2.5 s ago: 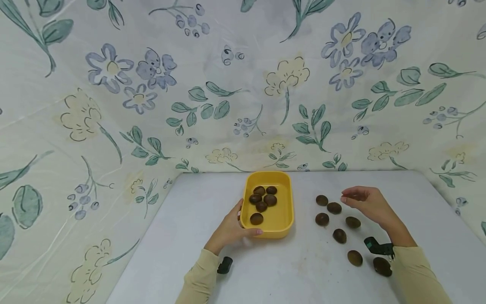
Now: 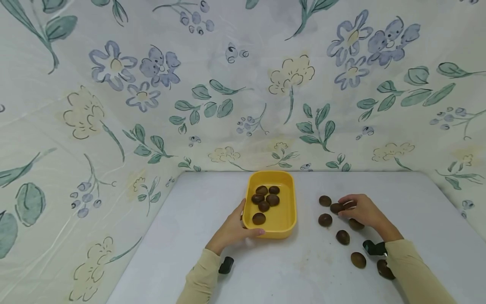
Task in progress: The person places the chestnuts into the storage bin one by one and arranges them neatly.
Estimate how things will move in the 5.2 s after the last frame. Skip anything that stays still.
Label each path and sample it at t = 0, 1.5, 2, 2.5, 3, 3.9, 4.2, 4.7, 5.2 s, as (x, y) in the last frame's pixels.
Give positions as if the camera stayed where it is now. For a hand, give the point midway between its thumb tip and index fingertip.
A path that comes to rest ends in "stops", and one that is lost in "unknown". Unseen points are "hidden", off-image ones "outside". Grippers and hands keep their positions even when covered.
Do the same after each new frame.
brown chestnut: (337, 208) (336, 207) (326, 200) (307, 193) (287, 195) (272, 209) (270, 210) (269, 213) (268, 214)
right hand: (324, 208) (321, 207) (314, 198) (294, 193) (275, 195) (260, 210) (258, 211) stops

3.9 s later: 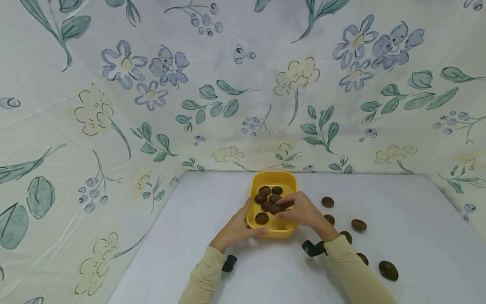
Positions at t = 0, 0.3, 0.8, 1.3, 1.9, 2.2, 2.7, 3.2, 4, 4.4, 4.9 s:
right hand: (263, 209) (262, 211) (260, 213) (259, 214) (259, 215) (258, 214) (270, 198) (309, 194) (338, 210) (341, 215) (342, 221)

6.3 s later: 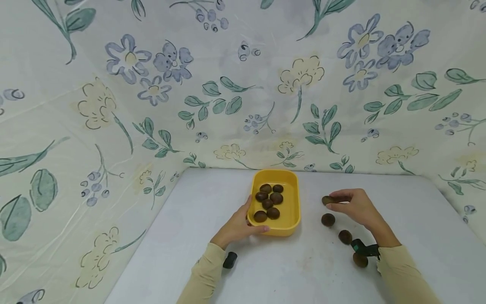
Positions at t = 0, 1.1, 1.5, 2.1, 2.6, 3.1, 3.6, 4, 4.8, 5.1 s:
brown chestnut: (328, 200) (295, 193) (287, 197) (280, 200) (278, 201) (278, 204) (277, 204) (276, 205) (281, 205) (281, 205)
right hand: (313, 200) (281, 192) (274, 195) (267, 200) (267, 205) (267, 206) (265, 207) (264, 207) (299, 193) (316, 206)

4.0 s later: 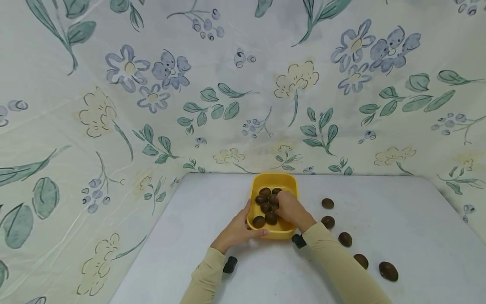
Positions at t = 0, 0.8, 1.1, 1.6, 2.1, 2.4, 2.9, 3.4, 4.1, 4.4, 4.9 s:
brown chestnut: (345, 240) (345, 240) (345, 240) (345, 240) (345, 237) (345, 237) (345, 237) (332, 225) (306, 213) (293, 210) (288, 211)
right hand: (264, 210) (298, 196) (315, 209) (326, 225) (329, 235) (330, 236) (329, 236) (316, 226) (291, 213) (280, 210) (273, 211)

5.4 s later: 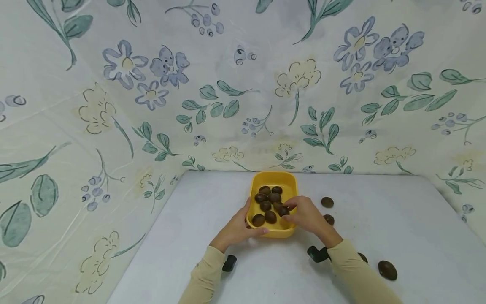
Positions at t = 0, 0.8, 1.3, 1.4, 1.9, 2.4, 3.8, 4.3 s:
right hand: (269, 212) (267, 214) (267, 216) (267, 216) (267, 218) (269, 218) (315, 201) (313, 202)

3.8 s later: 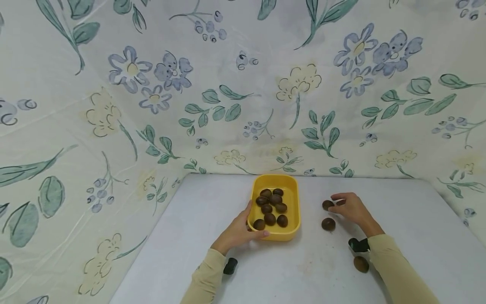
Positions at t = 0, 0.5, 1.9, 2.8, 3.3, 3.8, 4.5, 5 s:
brown chestnut: (328, 205) (328, 205) (306, 202) (287, 217) (282, 222) (281, 223) stops
right hand: (316, 203) (314, 204) (292, 202) (273, 216) (269, 222) (267, 222) (265, 225) (264, 226)

